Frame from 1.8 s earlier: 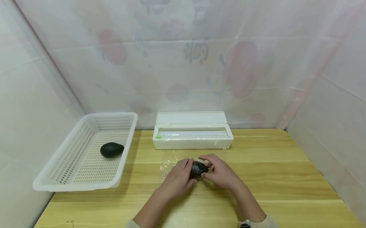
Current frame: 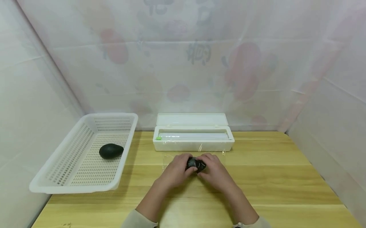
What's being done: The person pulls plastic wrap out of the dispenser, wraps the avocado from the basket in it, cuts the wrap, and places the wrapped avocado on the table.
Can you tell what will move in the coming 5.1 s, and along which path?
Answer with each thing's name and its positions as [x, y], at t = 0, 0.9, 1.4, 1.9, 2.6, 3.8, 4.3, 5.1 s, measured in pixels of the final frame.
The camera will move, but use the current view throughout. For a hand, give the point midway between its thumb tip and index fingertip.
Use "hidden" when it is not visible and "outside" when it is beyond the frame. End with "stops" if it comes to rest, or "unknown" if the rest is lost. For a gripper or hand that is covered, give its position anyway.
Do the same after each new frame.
dark green avocado: [196, 165] [196, 165] [195, 164] [195, 164] [195, 159] [196, 156] [192, 155] [192, 154]
left hand: [200, 164] [202, 166] [200, 166] [201, 165] [198, 160] [200, 156] [195, 153] [193, 153]
right hand: [202, 168] [204, 164] [209, 158] [210, 161] [202, 161] [210, 150] [196, 157] [196, 156]

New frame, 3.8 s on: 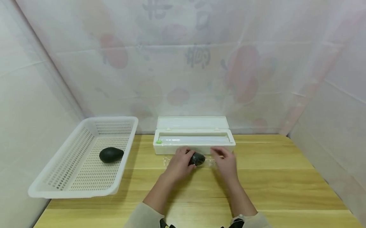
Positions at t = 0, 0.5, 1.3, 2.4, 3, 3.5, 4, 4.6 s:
right hand: [211, 153] [197, 160] [197, 159] [204, 156] [203, 158] [209, 152] [210, 153] [201, 155]

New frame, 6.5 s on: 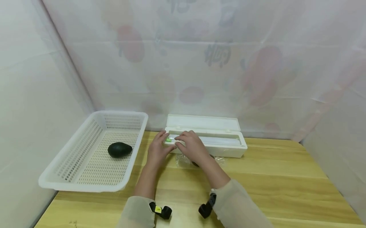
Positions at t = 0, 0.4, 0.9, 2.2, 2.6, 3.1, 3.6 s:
right hand: [180, 143] [171, 142] [174, 142] [182, 142] [189, 142] [206, 143] [227, 144]

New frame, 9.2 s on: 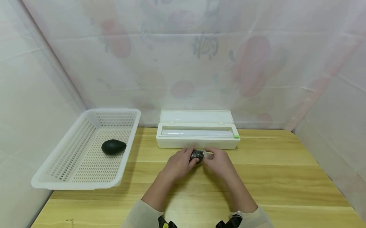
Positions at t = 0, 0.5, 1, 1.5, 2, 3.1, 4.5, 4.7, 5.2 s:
clear plastic wrap sheet: [198, 156] [198, 155] [199, 157] [199, 160] [196, 159] [193, 161] [197, 162] [197, 161] [194, 161]
left hand: [203, 152] [205, 153] [206, 154] [205, 154] [203, 154] [200, 155] [203, 158] [201, 156] [193, 158]
right hand: [210, 154] [207, 154] [206, 157] [207, 158] [207, 160] [198, 161] [200, 155] [202, 154] [205, 156]

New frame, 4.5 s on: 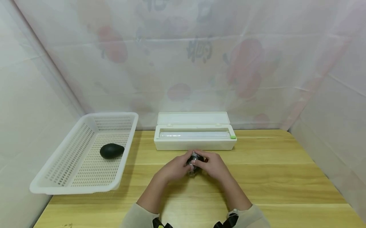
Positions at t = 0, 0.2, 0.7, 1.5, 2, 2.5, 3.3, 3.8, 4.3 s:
clear plastic wrap sheet: [195, 163] [195, 162] [192, 162] [194, 162] [195, 162] [196, 159] [194, 156] [194, 158] [197, 159]
left hand: [201, 159] [198, 157] [191, 159] [199, 165] [202, 159] [208, 157] [199, 153] [199, 157] [203, 157]
right hand: [198, 156] [199, 155] [202, 157] [200, 154] [203, 150] [205, 151] [206, 158] [203, 161] [201, 160]

